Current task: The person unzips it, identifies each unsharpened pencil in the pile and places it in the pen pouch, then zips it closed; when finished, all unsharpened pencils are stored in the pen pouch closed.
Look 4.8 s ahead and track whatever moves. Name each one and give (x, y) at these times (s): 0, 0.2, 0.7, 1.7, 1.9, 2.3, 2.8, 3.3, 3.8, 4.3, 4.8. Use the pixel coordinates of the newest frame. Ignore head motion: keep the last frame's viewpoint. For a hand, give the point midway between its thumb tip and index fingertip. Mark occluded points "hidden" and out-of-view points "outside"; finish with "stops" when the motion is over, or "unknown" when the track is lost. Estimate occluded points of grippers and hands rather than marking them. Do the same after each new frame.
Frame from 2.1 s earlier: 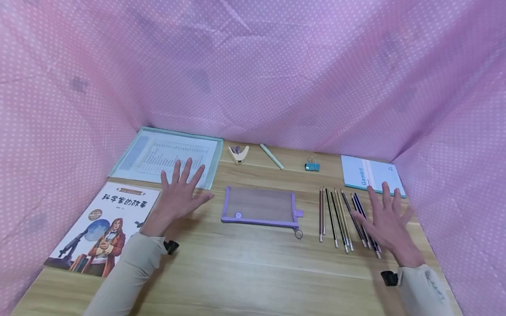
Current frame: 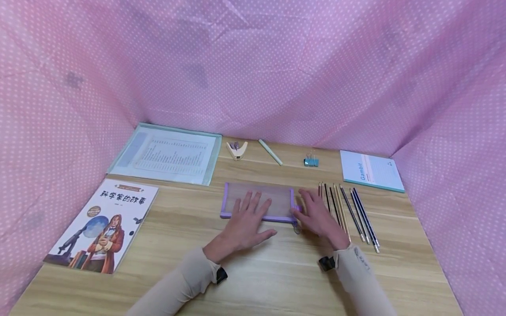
left hand: (271, 217) (276, 221) (275, 227) unknown

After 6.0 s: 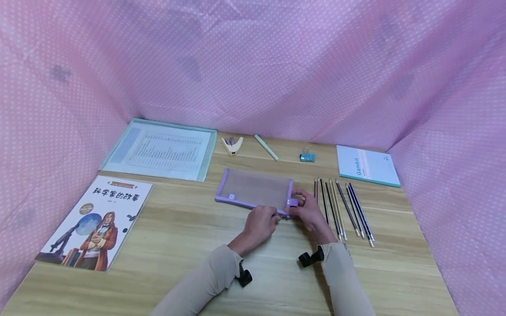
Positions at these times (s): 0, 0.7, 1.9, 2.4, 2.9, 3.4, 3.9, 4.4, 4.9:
left hand: (278, 221) (271, 218) (251, 211) (244, 208) (235, 207) (229, 204) (219, 201) (213, 200) (207, 199)

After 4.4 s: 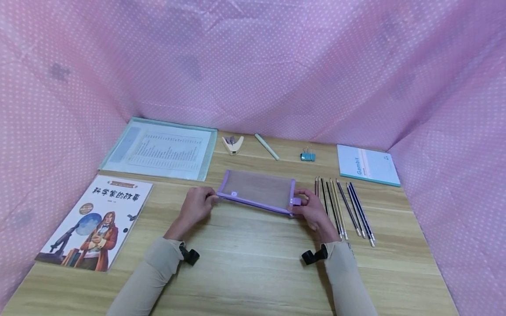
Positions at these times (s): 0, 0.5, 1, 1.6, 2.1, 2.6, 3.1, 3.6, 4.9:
left hand: (214, 199) (208, 199) (211, 203) (224, 202) (232, 209) (234, 204) (232, 207) (234, 209) (246, 205)
right hand: (291, 203) (291, 202) (292, 203) (292, 203) (292, 202) (292, 203) (291, 202) (292, 199) (359, 198)

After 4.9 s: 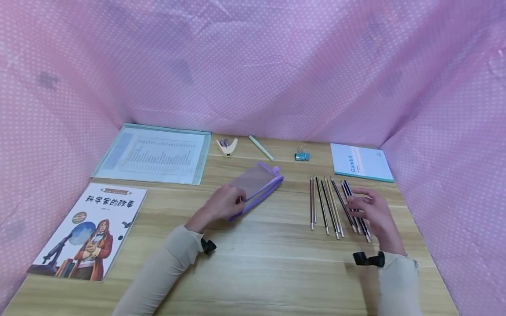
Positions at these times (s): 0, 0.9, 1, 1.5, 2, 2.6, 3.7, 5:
dark blue pencil: (357, 207) (357, 207) (357, 207) (358, 207) (363, 206) (367, 209) (367, 204) (335, 204)
right hand: (352, 195) (364, 203) (363, 204) (364, 205) (364, 206) (368, 209) (371, 204) (337, 202)

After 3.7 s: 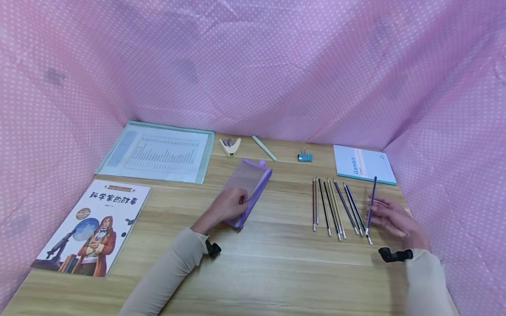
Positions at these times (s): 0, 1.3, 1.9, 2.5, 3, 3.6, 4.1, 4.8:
dark blue pencil: (371, 206) (339, 205) (310, 204) (283, 205) (267, 204) (261, 200) (258, 197) (236, 178)
right hand: (374, 206) (341, 204) (311, 202) (284, 201) (268, 200) (260, 196) stops

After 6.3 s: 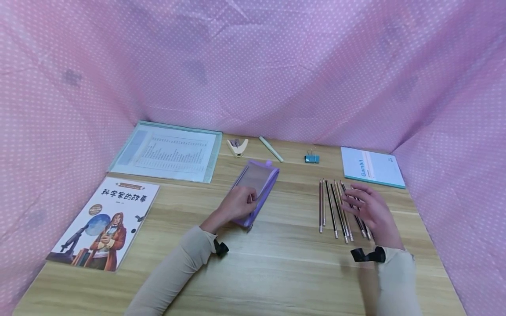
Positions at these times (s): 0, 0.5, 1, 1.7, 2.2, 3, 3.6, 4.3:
dark blue pencil: (366, 217) (366, 217) (366, 217) (366, 216) (369, 217) (375, 217) stops
right hand: (353, 189) (372, 196) (379, 205) (371, 214) (374, 213) stops

